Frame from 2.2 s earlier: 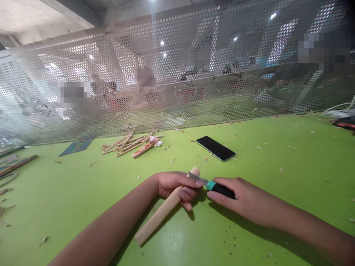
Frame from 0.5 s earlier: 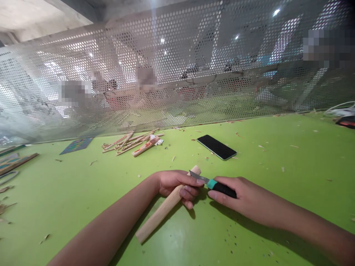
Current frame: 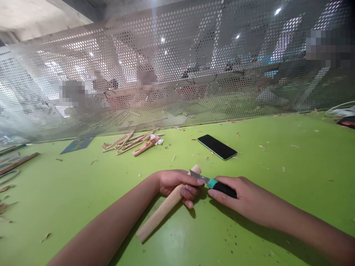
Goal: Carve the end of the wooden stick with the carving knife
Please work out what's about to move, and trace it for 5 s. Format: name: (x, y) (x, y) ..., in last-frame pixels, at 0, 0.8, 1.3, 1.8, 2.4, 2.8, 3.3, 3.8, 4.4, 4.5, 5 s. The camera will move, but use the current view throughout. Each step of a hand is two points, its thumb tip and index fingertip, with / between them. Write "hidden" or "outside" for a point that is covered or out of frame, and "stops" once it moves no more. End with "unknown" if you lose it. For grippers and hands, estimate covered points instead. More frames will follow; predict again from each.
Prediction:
carving knife with black and teal handle: (213, 184) (212, 185) (212, 184) (213, 181) (212, 187) (211, 184) (218, 173) (214, 183) stops
left hand: (204, 184)/(198, 189) (205, 187)/(197, 190) (204, 183)/(196, 187) (205, 180)/(194, 184) (204, 189)/(194, 189) (205, 185)/(196, 187) (206, 184)/(189, 186) (205, 184)/(191, 187) (206, 184)/(192, 187) (206, 184)/(191, 186) (206, 184)/(195, 187)
right hand: (209, 191)/(216, 198) (209, 193)/(217, 200) (209, 188)/(216, 195) (210, 187)/(217, 193) (208, 194)/(217, 202) (208, 191)/(215, 196) (213, 179)/(220, 186) (209, 189)/(215, 195) stops

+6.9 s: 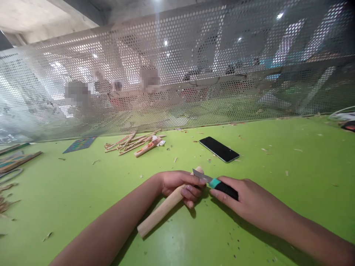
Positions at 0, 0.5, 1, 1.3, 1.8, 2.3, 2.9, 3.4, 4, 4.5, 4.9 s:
left hand: (207, 184)/(197, 188) (207, 183)/(198, 187) (208, 184)/(198, 188) (207, 184)/(197, 187) (207, 184)/(198, 188) (208, 189)/(197, 191) (211, 191)/(197, 192) (213, 192)/(197, 191) (217, 186)/(200, 194) (219, 203)/(203, 197) (216, 206)/(207, 202)
right hand: (212, 190)/(219, 197) (211, 190)/(218, 198) (211, 190)/(218, 198) (211, 190)/(217, 198) (211, 190)/(219, 199) (211, 195)/(219, 204) (212, 195)/(220, 202) (212, 195)/(219, 201) (213, 187)/(220, 196) (214, 189)/(221, 197) (211, 196)/(220, 204)

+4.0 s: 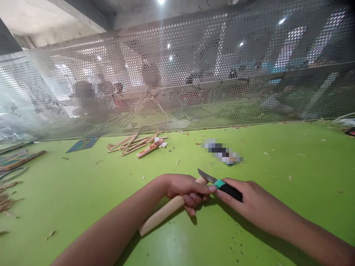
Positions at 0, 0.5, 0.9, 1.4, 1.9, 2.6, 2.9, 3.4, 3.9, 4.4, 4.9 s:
left hand: (220, 189)/(202, 196) (222, 206)/(205, 199) (220, 208)/(209, 205) (221, 204)/(204, 199) (220, 204)/(207, 203) (220, 203)/(206, 201) (220, 204)/(207, 202) (220, 202)/(209, 203) (222, 200)/(209, 202) (221, 200)/(211, 203) (219, 199)/(211, 205)
right hand: (215, 190)/(222, 199) (216, 192)/(223, 200) (214, 198)/(223, 207) (214, 199)/(224, 208) (215, 200)/(224, 208) (214, 198)/(223, 207) (214, 198)/(223, 206) (214, 198)/(222, 207) (214, 197)/(223, 206) (214, 197)/(222, 206) (213, 196)/(219, 205)

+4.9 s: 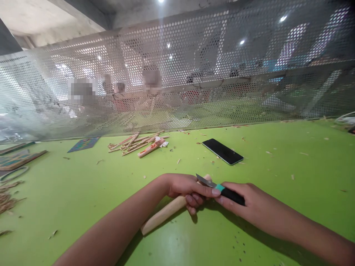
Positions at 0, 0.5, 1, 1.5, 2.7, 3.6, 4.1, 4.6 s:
carving knife with black and teal handle: (220, 189) (221, 189) (221, 189) (220, 189) (224, 180) (220, 187) stops
left hand: (221, 199)/(213, 205) (221, 199)/(210, 203) (221, 197)/(209, 201) (221, 198)/(211, 202) (216, 186)/(202, 194) (219, 189)/(205, 197) (218, 184)/(205, 198) (220, 187)/(205, 196)
right hand: (215, 196)/(221, 205) (215, 197)/(220, 204) (216, 198)/(217, 202) (216, 198)/(219, 204) (217, 185)/(224, 195) (216, 193)/(218, 200) stops

